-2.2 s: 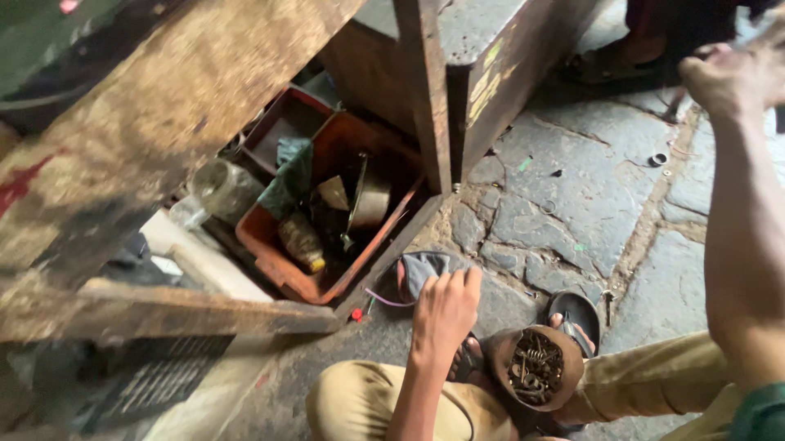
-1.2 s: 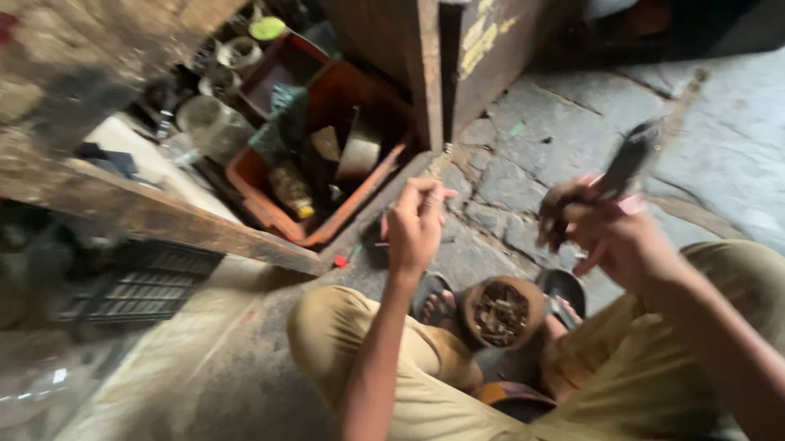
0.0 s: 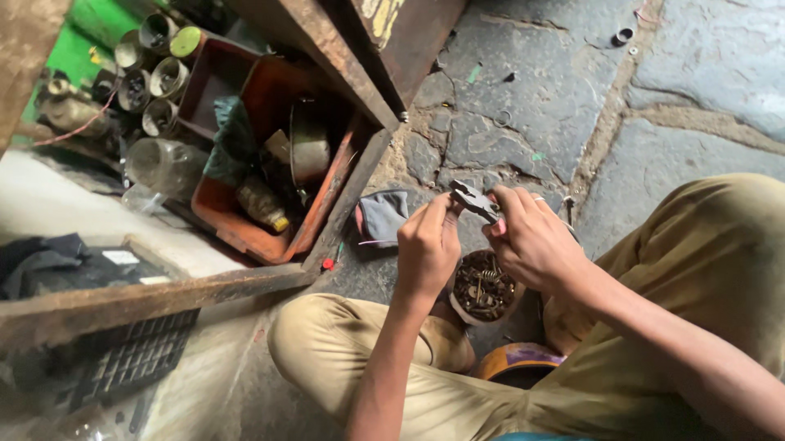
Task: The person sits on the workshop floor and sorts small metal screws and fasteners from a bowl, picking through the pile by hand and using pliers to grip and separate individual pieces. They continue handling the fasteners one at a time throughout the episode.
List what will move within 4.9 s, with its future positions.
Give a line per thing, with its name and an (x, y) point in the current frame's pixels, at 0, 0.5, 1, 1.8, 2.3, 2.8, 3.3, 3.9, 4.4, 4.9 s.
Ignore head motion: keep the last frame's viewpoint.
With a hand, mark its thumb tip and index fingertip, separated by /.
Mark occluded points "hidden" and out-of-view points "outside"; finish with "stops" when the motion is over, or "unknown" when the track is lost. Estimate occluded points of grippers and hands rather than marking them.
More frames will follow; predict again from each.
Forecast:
metal pliers with red handles: (488, 212) (482, 219) (478, 226) (520, 279) (514, 262) (506, 242) (496, 215) (519, 244) (506, 203) (471, 223)
left hand: (455, 205)/(455, 199) (448, 214)/(447, 215) (449, 220)/(446, 215) (413, 260)/(408, 247) unknown
right hand: (493, 228)/(493, 192) (490, 231)/(492, 205) (492, 240)/(493, 223) (500, 301)/(509, 294) (500, 278)/(503, 265) unknown

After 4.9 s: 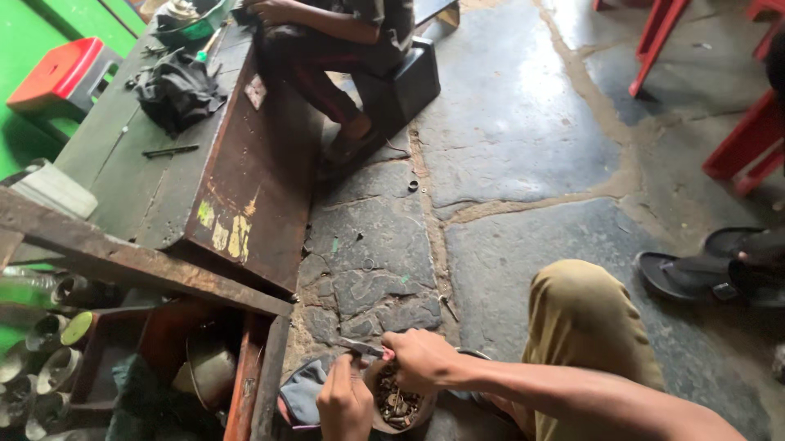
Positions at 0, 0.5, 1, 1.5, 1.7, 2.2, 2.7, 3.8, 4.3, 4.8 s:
metal pliers with red handles: (378, 353) (428, 345) (416, 342) (413, 349) (410, 350) (424, 355) (422, 345) (422, 359) (417, 355) (415, 359)
thin pale pink wire: hidden hidden (351, 423) (352, 438) outside (344, 438) (336, 433) (341, 436) (342, 432) (345, 438)
left hand: (354, 363)/(355, 356) (372, 352)/(372, 343) (384, 353)/(387, 348) (381, 359)/(385, 355) (381, 365)/(382, 356) (385, 371)/(386, 361) (379, 360)/(381, 351) (387, 371)/(388, 362) (386, 362)/(386, 355) (390, 369)/(391, 368)
right hand: (403, 369)/(395, 355) (435, 372)/(422, 370) (438, 356)/(418, 339) (423, 350)/(412, 336) (420, 351)/(409, 335) (438, 360)/(430, 358) (435, 377)/(431, 377) (446, 376)/(427, 367) (439, 380)/(428, 368) (437, 375)/(414, 343)

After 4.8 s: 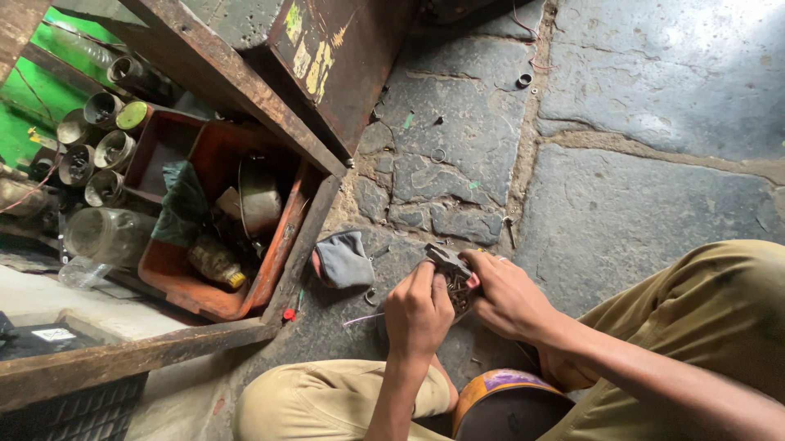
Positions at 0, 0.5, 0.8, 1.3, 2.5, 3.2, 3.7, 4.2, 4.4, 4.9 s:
metal pliers with red handles: (461, 271) (464, 273) (466, 275) (471, 267) (466, 268) (486, 253) (473, 259) (469, 265) (472, 269) (479, 269)
left hand: (438, 272)/(438, 272) (441, 269)/(440, 271) (439, 276)/(440, 271) (435, 275)/(440, 260) (441, 271)/(439, 270) (440, 267)/(442, 253) (438, 264)/(439, 257) (441, 273)/(440, 271) (442, 273)/(442, 268) (439, 273)/(447, 257)
right hand: (478, 293)/(466, 256) (478, 294)/(477, 279) (473, 299)/(474, 295) (472, 300)/(473, 295) (482, 288)/(475, 268) (484, 285)/(477, 281) (480, 290)/(474, 281) (482, 277)/(481, 257) (486, 279)/(485, 268) (489, 291)/(489, 290)

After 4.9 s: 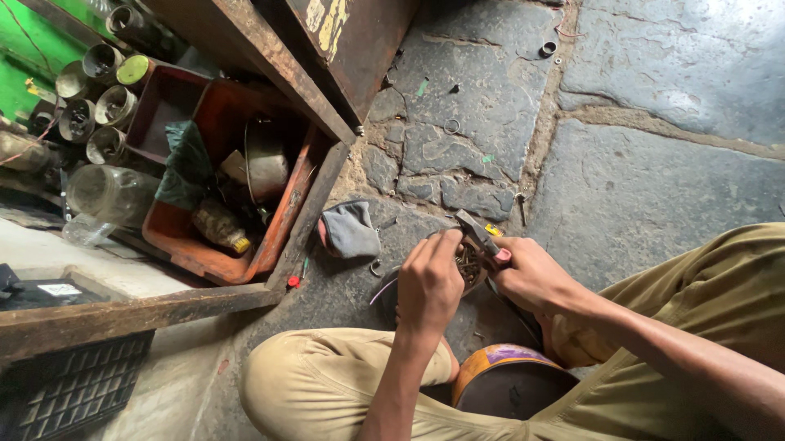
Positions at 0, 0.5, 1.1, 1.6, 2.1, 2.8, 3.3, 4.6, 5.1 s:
metal pliers with red handles: (488, 245) (485, 240) (487, 245) (491, 240) (482, 240) (476, 248) (467, 239) (467, 248) (464, 246)
left hand: (449, 247)/(458, 231) (458, 238)/(459, 230) (454, 247)/(460, 238) (457, 239)/(461, 229) (454, 245)/(454, 246) (444, 250)/(448, 245) (445, 232)/(444, 229) (442, 246)/(443, 238) (443, 241)/(441, 238)
right hand: (498, 268)/(497, 266) (497, 257)/(488, 231) (501, 255)/(497, 249) (496, 277)/(490, 270) (498, 253)/(492, 226) (491, 260)/(482, 256) (479, 260)/(477, 241) (484, 265)/(473, 264) (476, 276)/(475, 274)

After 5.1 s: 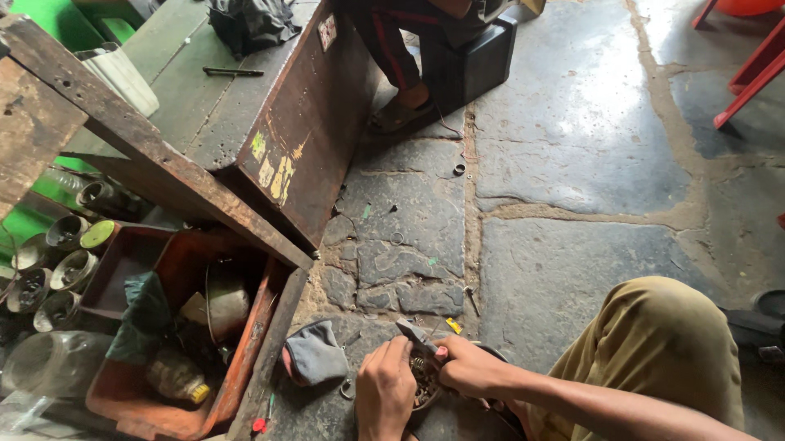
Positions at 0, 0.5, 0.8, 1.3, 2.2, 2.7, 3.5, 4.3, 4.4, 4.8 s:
right hand: (446, 375)/(445, 373) (440, 363)/(432, 351) (443, 353)/(430, 327) (449, 356)/(436, 332) (450, 356)/(446, 357) (454, 376)/(444, 368) (445, 358)/(428, 331) (459, 364)/(449, 351) (460, 367)/(449, 355) (447, 371)/(443, 367)

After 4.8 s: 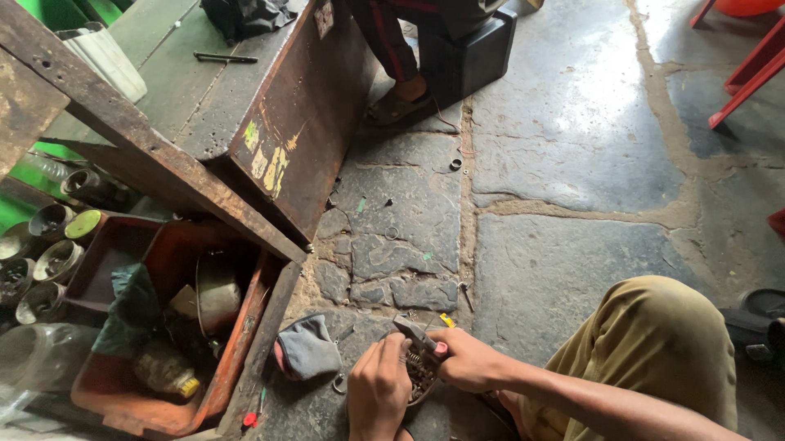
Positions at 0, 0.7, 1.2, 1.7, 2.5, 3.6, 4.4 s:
right hand: (441, 366)/(437, 362) (438, 355)/(420, 326) (441, 357)/(425, 333) (444, 355)/(435, 338) (448, 357)/(436, 347) (438, 359)/(417, 326) (450, 361)/(440, 352)

